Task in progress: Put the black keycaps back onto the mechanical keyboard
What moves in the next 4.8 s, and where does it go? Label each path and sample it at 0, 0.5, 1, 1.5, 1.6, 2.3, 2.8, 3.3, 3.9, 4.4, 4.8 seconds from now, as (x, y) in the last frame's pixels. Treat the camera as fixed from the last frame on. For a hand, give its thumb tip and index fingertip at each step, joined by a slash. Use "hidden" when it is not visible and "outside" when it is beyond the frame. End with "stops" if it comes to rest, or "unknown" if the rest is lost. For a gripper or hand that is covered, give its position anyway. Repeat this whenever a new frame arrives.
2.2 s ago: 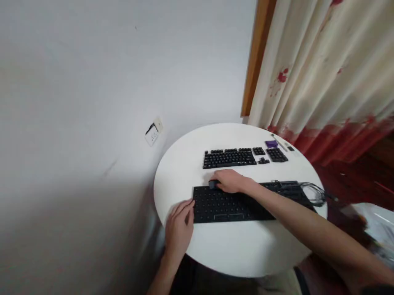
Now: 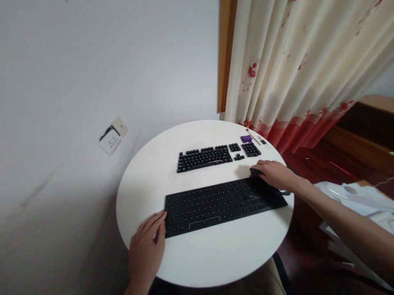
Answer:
dark handheld vacuum cleaner: (272, 175) (270, 183) (269, 180) (269, 176) (270, 176) (260, 178) (242, 182) (227, 182) (183, 193) (220, 185) (253, 178)
right hand: (261, 174)/(252, 171) (257, 179)/(255, 163) (257, 177)/(255, 175) (261, 181)/(253, 181) (259, 181)/(253, 181) (248, 184)/(244, 184) (232, 189)/(226, 187) (214, 190)/(212, 188) (167, 201)/(169, 198) (207, 193)/(205, 192) (240, 186)/(235, 184)

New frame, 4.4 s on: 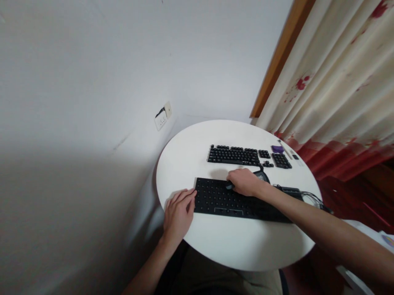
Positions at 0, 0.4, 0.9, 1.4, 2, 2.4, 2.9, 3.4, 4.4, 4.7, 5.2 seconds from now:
dark handheld vacuum cleaner: (249, 181) (283, 185) (291, 184) (218, 179) (282, 190) (305, 192) (278, 186) (213, 186) (242, 189) (262, 192) (296, 200)
right hand: (235, 185)/(232, 184) (268, 189)/(261, 186) (273, 185)/(268, 183) (205, 182)/(204, 181) (269, 189)/(264, 190) (290, 189)/(284, 190) (264, 185)/(259, 182) (199, 190)/(199, 187) (228, 190)/(225, 190) (247, 193)/(244, 193) (280, 200)/(274, 198)

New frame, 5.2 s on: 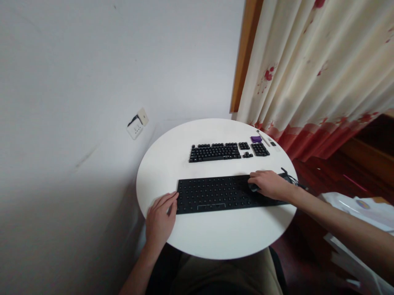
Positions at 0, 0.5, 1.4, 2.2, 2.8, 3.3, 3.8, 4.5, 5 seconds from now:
dark handheld vacuum cleaner: (271, 184) (276, 181) (283, 181) (288, 179) (287, 179) (301, 177) (208, 187) (192, 187) (190, 188)
right hand: (258, 187)/(253, 187) (264, 182)/(258, 181) (275, 184)/(266, 184) (277, 180)/(266, 178) (278, 180)/(267, 177) (284, 175)/(278, 174) (193, 192)/(192, 190) (177, 196)/(179, 191) (178, 196)/(178, 192)

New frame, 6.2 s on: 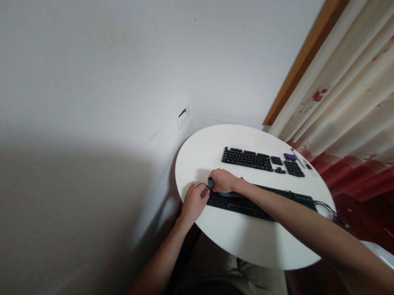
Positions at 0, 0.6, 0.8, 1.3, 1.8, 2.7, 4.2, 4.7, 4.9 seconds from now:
dark handheld vacuum cleaner: (226, 186) (242, 190) (253, 192) (285, 199) (311, 203) (383, 216) (230, 190) (268, 200) (285, 203)
right hand: (215, 188)/(213, 185) (233, 193)/(227, 188) (242, 194)/(237, 190) (275, 200)/(267, 194) (296, 203)/(289, 198) (354, 208)/(349, 208) (218, 196)/(214, 189) (254, 200)/(250, 196) (270, 202)/(264, 200)

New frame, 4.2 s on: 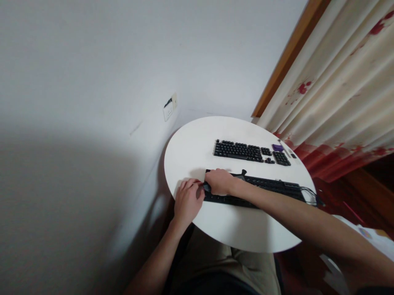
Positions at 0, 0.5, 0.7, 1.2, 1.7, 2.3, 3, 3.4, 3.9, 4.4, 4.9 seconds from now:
dark handheld vacuum cleaner: (225, 184) (261, 191) (276, 192) (311, 198) (340, 205) (255, 185) (224, 191) (256, 196) (297, 202) (328, 212) (359, 211)
right hand: (212, 191)/(208, 184) (248, 191)/(243, 188) (262, 193)/(257, 190) (292, 197)/(287, 194) (319, 199)/(317, 200) (242, 186)/(238, 183) (208, 192)/(207, 190) unknown

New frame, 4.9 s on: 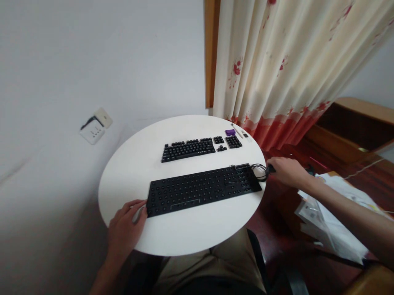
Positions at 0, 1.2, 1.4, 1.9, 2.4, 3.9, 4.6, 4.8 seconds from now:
dark handheld vacuum cleaner: (291, 173) (279, 201) (247, 209) (265, 210) (230, 212) (216, 222) (197, 213) (191, 213)
right hand: (272, 170)/(270, 171) (263, 184)/(264, 182) (234, 194)/(234, 192) (252, 189)/(252, 188) (217, 191)/(217, 189) (203, 198)/(204, 198) (182, 193)/(183, 193) (178, 195)/(179, 194)

